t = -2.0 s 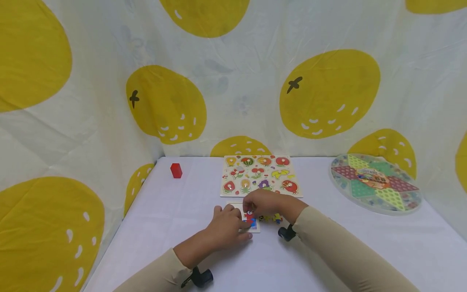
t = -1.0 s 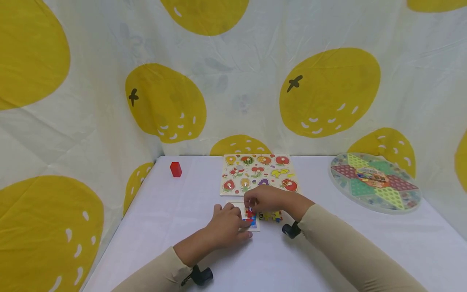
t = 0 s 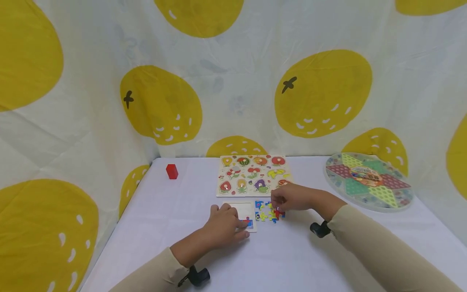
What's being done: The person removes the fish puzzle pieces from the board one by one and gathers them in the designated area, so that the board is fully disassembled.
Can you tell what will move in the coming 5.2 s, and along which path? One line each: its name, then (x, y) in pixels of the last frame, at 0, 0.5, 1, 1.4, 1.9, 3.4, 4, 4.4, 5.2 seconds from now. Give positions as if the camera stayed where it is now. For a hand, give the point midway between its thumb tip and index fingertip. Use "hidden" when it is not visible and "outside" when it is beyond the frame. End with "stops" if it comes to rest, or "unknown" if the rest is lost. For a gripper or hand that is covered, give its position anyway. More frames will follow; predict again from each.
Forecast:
red and blue jigsaw edge piece: (278, 213) (287, 216) stops
left hand: (253, 233) (254, 233) (254, 233) (254, 235) (254, 237) (234, 245) stops
right hand: (281, 212) (288, 216) (287, 217) (285, 216) (273, 215) (234, 229) stops

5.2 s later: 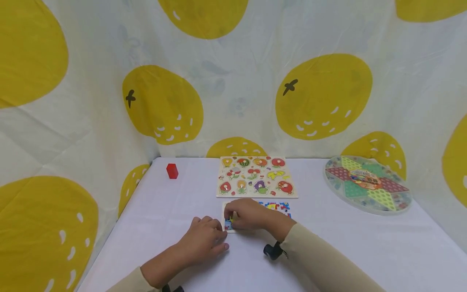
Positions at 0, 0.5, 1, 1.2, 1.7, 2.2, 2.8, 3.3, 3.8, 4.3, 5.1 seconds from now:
light blue jigsaw corner piece: (229, 225) (236, 222) (253, 223) (259, 226) (260, 229) stops
left hand: (233, 245) (232, 245) (232, 245) (232, 245) (232, 244) (233, 244) (233, 244) (233, 244) (233, 244) (234, 245) (244, 248)
right hand: (233, 225) (239, 218) (259, 220) (263, 224) (262, 227) (255, 224) (240, 227) stops

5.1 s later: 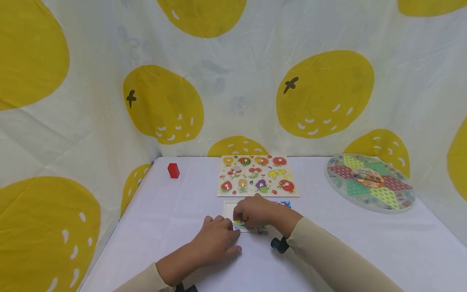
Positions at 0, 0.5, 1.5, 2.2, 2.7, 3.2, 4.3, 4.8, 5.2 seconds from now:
yellow and blue jigsaw piece: (239, 224) (240, 223) (240, 222) (247, 221) (265, 221) (275, 228) stops
right hand: (243, 227) (244, 227) (244, 223) (250, 219) (267, 222) (278, 227) (264, 223) (251, 226) (252, 228)

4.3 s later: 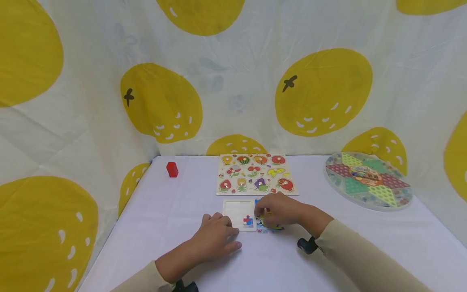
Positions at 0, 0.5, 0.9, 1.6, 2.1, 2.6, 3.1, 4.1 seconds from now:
blue and red jigsaw corner piece: (248, 222) (248, 222) (248, 222) (248, 221) (250, 221) (267, 218) (289, 226) (290, 228)
right hand: (263, 222) (250, 225) (251, 226) (251, 226) (253, 219) (267, 216) (290, 224) (292, 226)

